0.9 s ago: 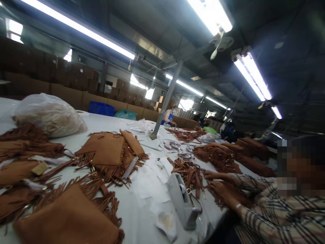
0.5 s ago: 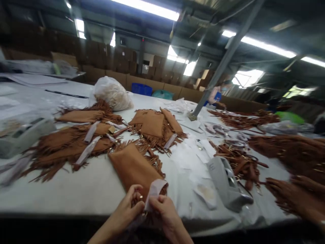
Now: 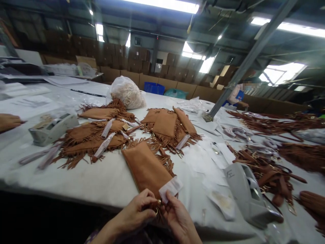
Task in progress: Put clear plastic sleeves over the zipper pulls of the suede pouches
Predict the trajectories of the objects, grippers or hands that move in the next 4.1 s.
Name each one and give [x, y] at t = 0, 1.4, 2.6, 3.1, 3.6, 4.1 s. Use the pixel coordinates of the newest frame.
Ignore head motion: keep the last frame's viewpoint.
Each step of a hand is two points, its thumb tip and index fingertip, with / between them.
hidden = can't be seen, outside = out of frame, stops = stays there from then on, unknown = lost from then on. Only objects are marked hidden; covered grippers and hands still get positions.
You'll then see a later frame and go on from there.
brown fringed suede pouch: [147, 169] [148, 168] [151, 173] [149, 177] stops
translucent plastic sleeve: [170, 189] [168, 190] [132, 237] outside [123, 239] [125, 236]
left hand: [155, 213]/[160, 210] [155, 203]/[157, 210] [136, 206]/[136, 226] [122, 238]/[119, 243] [131, 222]/[126, 240] [137, 217]/[136, 222]
right hand: [167, 190]/[167, 193] [164, 192]/[162, 200] [144, 217]/[138, 211] [146, 220]/[142, 213] [147, 222]/[141, 218] [147, 223]/[141, 219]

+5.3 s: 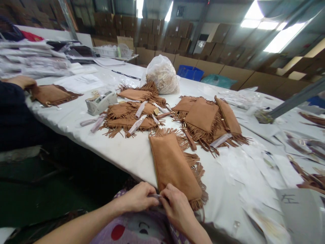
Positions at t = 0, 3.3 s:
right hand: [163, 196]/[161, 202] outside

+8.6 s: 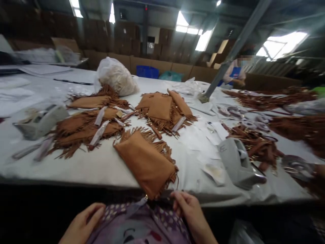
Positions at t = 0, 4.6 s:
brown fringed suede pouch: [180, 104] [135, 156]
right hand: [173, 190]/[169, 197] [147, 160]/[148, 154]

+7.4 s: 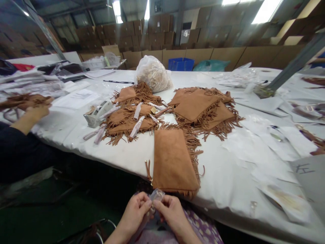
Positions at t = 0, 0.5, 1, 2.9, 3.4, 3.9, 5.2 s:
translucent plastic sleeve: [155, 199] [153, 200] [158, 197] hidden hidden hidden [165, 199]
left hand: [154, 198]/[149, 205] [153, 199]/[152, 209] [152, 209]/[161, 202] unknown
right hand: [153, 200]/[154, 207] [153, 195]/[155, 205] [154, 192]/[158, 206] outside outside [259, 238]/[252, 237] [161, 201]/[162, 205]

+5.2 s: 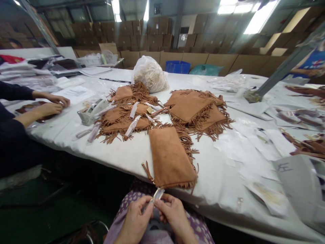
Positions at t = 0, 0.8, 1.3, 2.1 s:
translucent plastic sleeve: [158, 196] [158, 203] [156, 198] [162, 198]
left hand: [154, 200]/[156, 206] [155, 203]/[154, 214] [153, 199]/[151, 208] [155, 203]/[155, 207]
right hand: [154, 197]/[155, 202] [156, 205]/[159, 215] [168, 199]/[167, 194] [162, 197]/[162, 201]

